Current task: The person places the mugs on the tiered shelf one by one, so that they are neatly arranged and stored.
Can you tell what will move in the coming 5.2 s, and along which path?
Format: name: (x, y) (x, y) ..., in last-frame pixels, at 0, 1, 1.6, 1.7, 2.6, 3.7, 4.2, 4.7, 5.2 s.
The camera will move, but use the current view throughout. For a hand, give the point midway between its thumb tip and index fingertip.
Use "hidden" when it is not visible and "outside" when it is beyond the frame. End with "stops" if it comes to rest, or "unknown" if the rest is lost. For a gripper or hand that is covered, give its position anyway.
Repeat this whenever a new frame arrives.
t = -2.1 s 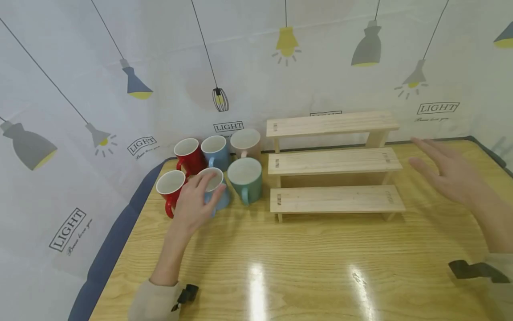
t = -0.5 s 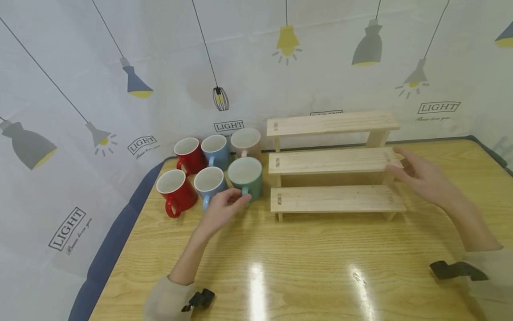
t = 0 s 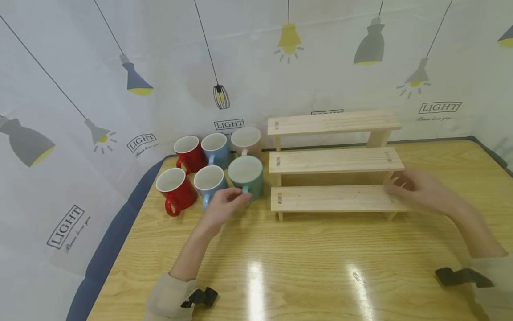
green mug: (247, 177) (244, 180) (242, 184) (242, 181) (238, 156) (278, 122) (301, 111) (318, 105) (338, 100)
left hand: (251, 195) (239, 192) (231, 191) (230, 189) (221, 170) (256, 136) (275, 125) (291, 118) (309, 110)

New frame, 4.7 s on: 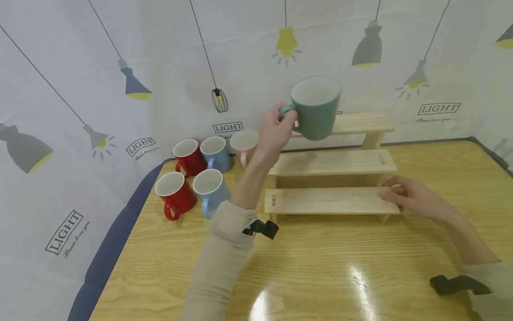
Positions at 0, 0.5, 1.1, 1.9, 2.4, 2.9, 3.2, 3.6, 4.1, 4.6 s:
green mug: (316, 108) (336, 103) (355, 102) (362, 97) (367, 96) stops
left hand: (289, 120) (307, 113) (325, 109) (333, 101) (339, 101) (340, 100) (338, 97) (328, 99) (308, 105) (296, 113)

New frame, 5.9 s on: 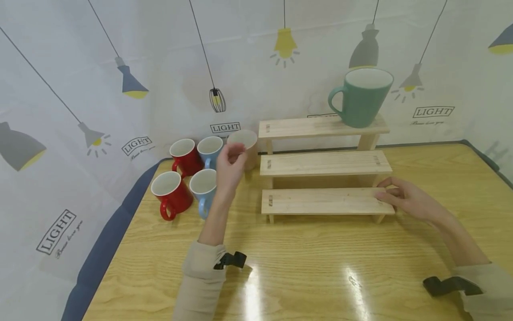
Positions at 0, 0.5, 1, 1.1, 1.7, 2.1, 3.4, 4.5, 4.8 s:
pink mug: (244, 146) (244, 146) (244, 146) (244, 146) (243, 149) (244, 150) (237, 143) (253, 126) (263, 128)
left hand: (246, 151) (241, 156) (243, 159) (243, 159) (247, 161) (244, 163) (231, 151) (239, 142) (246, 143)

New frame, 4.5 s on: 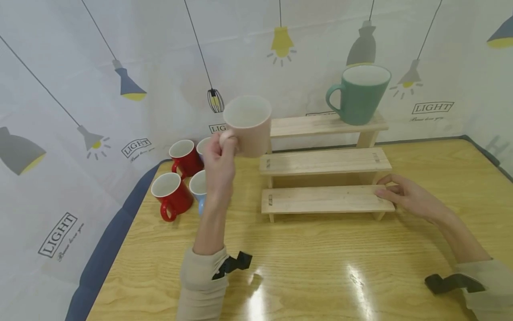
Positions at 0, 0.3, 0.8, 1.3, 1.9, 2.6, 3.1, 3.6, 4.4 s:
pink mug: (249, 126) (259, 128) (276, 120) (285, 114) (289, 110) (294, 103) stops
left hand: (237, 142) (244, 143) (258, 132) (266, 122) (267, 117) (272, 108) (273, 105) (275, 104) (253, 114)

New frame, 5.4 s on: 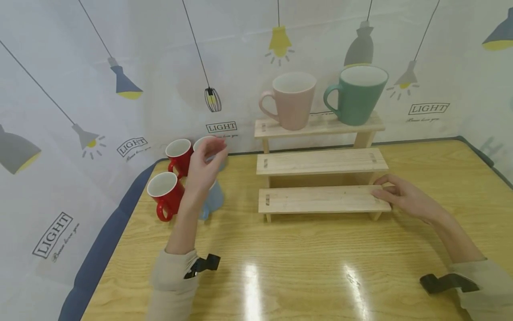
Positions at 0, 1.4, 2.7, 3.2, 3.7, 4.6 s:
light blue mug: (212, 196) (212, 196) (204, 191) (202, 190) (201, 191) (207, 176)
left hand: (227, 147) (197, 194) (209, 206) (200, 202) (192, 197) (194, 187)

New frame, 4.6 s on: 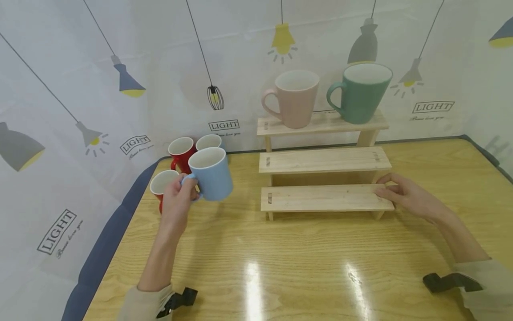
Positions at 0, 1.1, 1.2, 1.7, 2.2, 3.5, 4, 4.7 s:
light blue mug: (211, 174) (250, 161) (254, 161) (281, 158) (303, 157) (353, 149) (361, 144) (364, 143)
left hand: (196, 185) (232, 172) (236, 171) (260, 168) (280, 165) (324, 154) (333, 148) (335, 147)

